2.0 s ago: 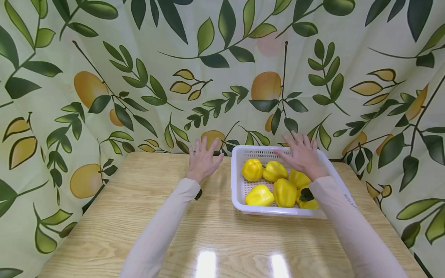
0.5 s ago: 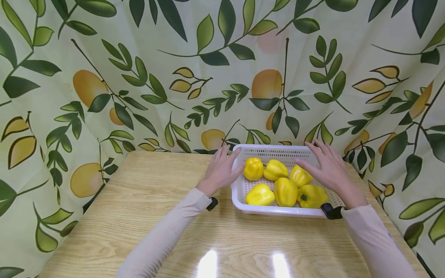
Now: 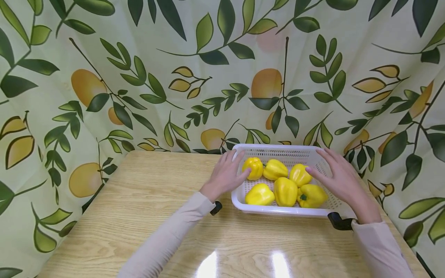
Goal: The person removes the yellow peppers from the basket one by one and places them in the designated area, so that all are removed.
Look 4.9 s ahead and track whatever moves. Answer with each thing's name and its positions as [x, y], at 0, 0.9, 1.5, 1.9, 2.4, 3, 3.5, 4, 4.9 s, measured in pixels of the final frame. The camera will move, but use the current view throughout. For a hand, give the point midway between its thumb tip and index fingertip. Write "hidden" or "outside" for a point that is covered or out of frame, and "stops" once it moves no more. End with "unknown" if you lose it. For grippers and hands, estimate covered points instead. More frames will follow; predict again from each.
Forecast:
yellow bell pepper: [259, 195] [259, 195] [259, 195] [259, 195] [259, 195] [259, 195] [261, 195] [261, 194] [257, 175]
left hand: [250, 160] [261, 173] [270, 183] [272, 188] [271, 193] [272, 196] [270, 196] [271, 196] [265, 175]
right hand: [317, 159] [335, 178] [342, 185] stops

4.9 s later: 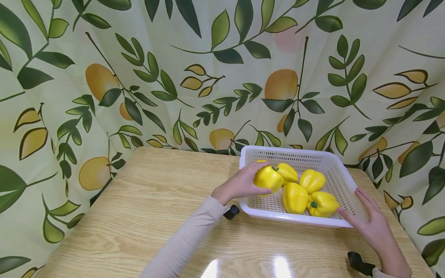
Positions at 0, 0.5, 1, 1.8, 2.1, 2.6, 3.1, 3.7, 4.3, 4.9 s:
yellow bell pepper: [268, 180] [261, 173] [248, 163] [232, 157] [227, 158] [220, 158] [217, 162] stops
left hand: [275, 179] [268, 172] [254, 161] [236, 155] [232, 155] [225, 156] [221, 159] [220, 162] [218, 163] [218, 165]

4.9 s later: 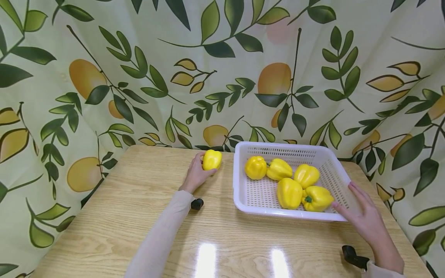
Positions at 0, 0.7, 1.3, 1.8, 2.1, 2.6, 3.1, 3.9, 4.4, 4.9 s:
left hand: [212, 162] [210, 161] [213, 155] [221, 156] [228, 159] [243, 166] [260, 170] [278, 177] [286, 179] [291, 184]

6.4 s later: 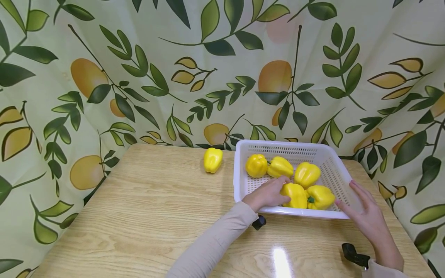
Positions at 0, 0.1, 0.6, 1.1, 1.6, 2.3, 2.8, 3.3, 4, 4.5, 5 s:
yellow bell pepper: [294, 196] [294, 196] [294, 196] [295, 196] [294, 194] [293, 190] [290, 185] [287, 183] [273, 174] [257, 167] [241, 161]
left hand: [294, 193] [294, 193] [297, 193] [300, 194] [299, 191] [294, 191] [295, 185] [292, 183] [279, 172] [265, 165] [245, 159]

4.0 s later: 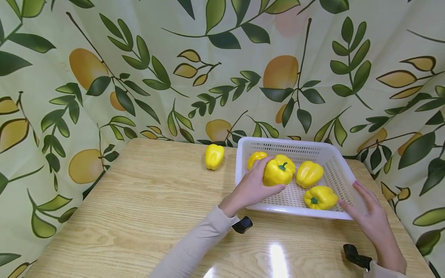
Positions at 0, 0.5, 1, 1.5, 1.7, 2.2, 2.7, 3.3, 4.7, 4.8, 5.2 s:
yellow bell pepper: [277, 173] [261, 166] [245, 159] [227, 154] [221, 151] [208, 148] [200, 148] [193, 150] stops
left hand: [283, 172] [269, 164] [249, 157] [229, 150] [223, 148] [210, 146] [202, 146] [193, 146] stops

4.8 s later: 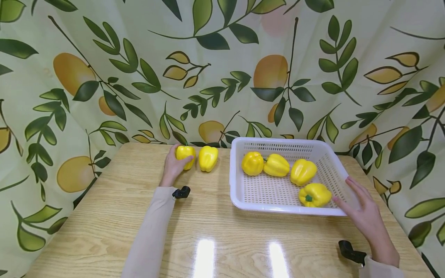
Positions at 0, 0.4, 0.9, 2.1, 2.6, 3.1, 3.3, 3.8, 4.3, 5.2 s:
left hand: [186, 150] [186, 148] [187, 147] [186, 149] [185, 151] [185, 151] [184, 151] [182, 149] [191, 148] [212, 148]

